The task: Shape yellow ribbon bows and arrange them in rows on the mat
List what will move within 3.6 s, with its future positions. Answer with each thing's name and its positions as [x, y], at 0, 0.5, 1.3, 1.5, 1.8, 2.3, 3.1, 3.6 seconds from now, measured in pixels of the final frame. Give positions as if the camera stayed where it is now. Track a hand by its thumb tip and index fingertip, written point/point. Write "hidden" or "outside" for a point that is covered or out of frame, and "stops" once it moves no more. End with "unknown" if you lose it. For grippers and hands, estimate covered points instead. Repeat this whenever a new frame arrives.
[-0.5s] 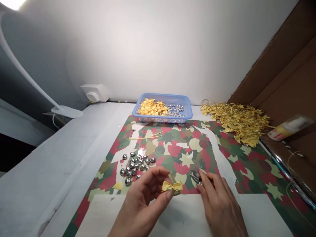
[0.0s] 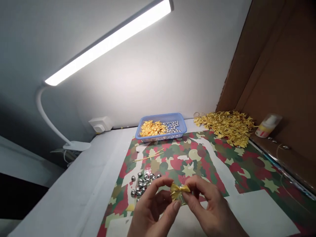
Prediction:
yellow ribbon bow with bell and gold cord: [180, 192] [177, 184] [171, 187] [168, 186] [169, 185] [169, 182] [183, 198] [185, 187]
left hand: [182, 196]/[176, 184] [164, 179]/[164, 170] [174, 180]/[175, 178] [172, 179]/[172, 179] [172, 180]/[167, 182] [170, 178]/[166, 182] [189, 200]/[189, 185] [183, 185]/[182, 185]
right hand: [184, 190]/[186, 199] [186, 183]/[181, 188] [179, 184]/[177, 189] [178, 187]/[178, 194] [183, 178]/[177, 171] [179, 181]/[177, 189] [182, 185]/[184, 179] [188, 189]/[188, 198]

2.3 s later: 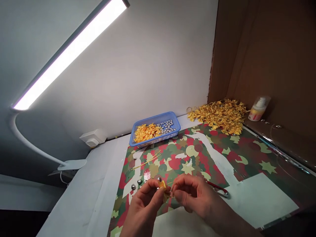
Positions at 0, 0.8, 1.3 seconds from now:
yellow ribbon bow with bell and gold cord: [164, 189] [180, 202] [182, 189]
left hand: [165, 184]/[163, 189] [186, 205]/[185, 188] [179, 189]/[179, 188]
right hand: [174, 187]/[174, 194] [178, 188]/[181, 181] [185, 191]/[187, 200]

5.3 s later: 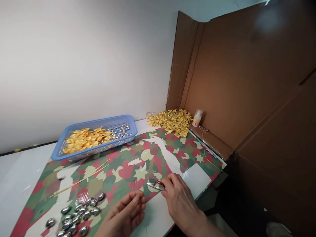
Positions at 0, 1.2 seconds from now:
red-handled thread snips: [157, 185] [178, 163]
left hand: [143, 199]/[141, 192] [100, 236]/[104, 234]
right hand: [167, 190]/[160, 188] [139, 216]/[135, 225]

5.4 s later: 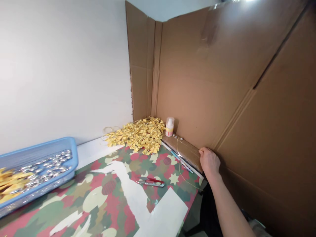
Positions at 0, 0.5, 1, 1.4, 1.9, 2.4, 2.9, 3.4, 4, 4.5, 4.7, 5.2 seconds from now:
right hand: [200, 152]/[201, 150] [201, 169]/[197, 160] outside outside [48, 211]/[34, 223] outside outside unknown

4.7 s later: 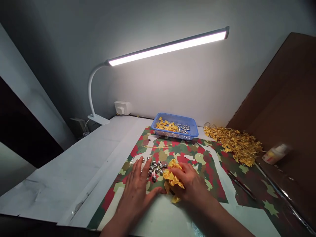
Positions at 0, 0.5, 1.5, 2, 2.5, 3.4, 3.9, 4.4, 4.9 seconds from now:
handful of yellow ribbon bows: [173, 180] [173, 189] [171, 181] stops
single yellow ribbon bow: hidden hidden hidden hidden hidden [192, 234] [195, 228] [195, 232] outside
left hand: [155, 182]/[150, 160] [154, 179]/[154, 161] [156, 159]/[161, 155] [160, 197]/[163, 193] [163, 192]/[160, 201] [197, 223]/[195, 218] [198, 222]/[193, 215] [187, 226]/[193, 223] [187, 229]/outside
right hand: [174, 185]/[168, 172] [172, 190]/[168, 180] [184, 186]/[181, 171] [194, 206]/[187, 206] [193, 207]/[188, 197] [199, 216]/[191, 217] [204, 216]/[201, 231] [202, 223]/[194, 214] [202, 233]/outside

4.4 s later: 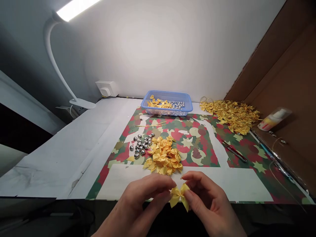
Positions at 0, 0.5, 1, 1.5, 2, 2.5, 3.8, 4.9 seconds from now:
single yellow ribbon bow: [179, 196] [178, 203] [178, 203] [178, 204] [181, 198] [181, 200] [174, 204] [176, 208]
left hand: [172, 192]/[178, 189] [173, 194]/[174, 205] [171, 196]/[173, 207] [170, 202]/[174, 210] [179, 201]/[177, 206] [179, 199]/[175, 205] [173, 193]/[171, 208] [179, 197]/[175, 205]
right hand: [185, 188]/[180, 181] [187, 196]/[181, 204] [188, 201]/[182, 209] [187, 197]/[182, 207] [184, 202]/[177, 201] [187, 204]/[180, 200] [183, 199]/[180, 207] [181, 194]/[179, 196]

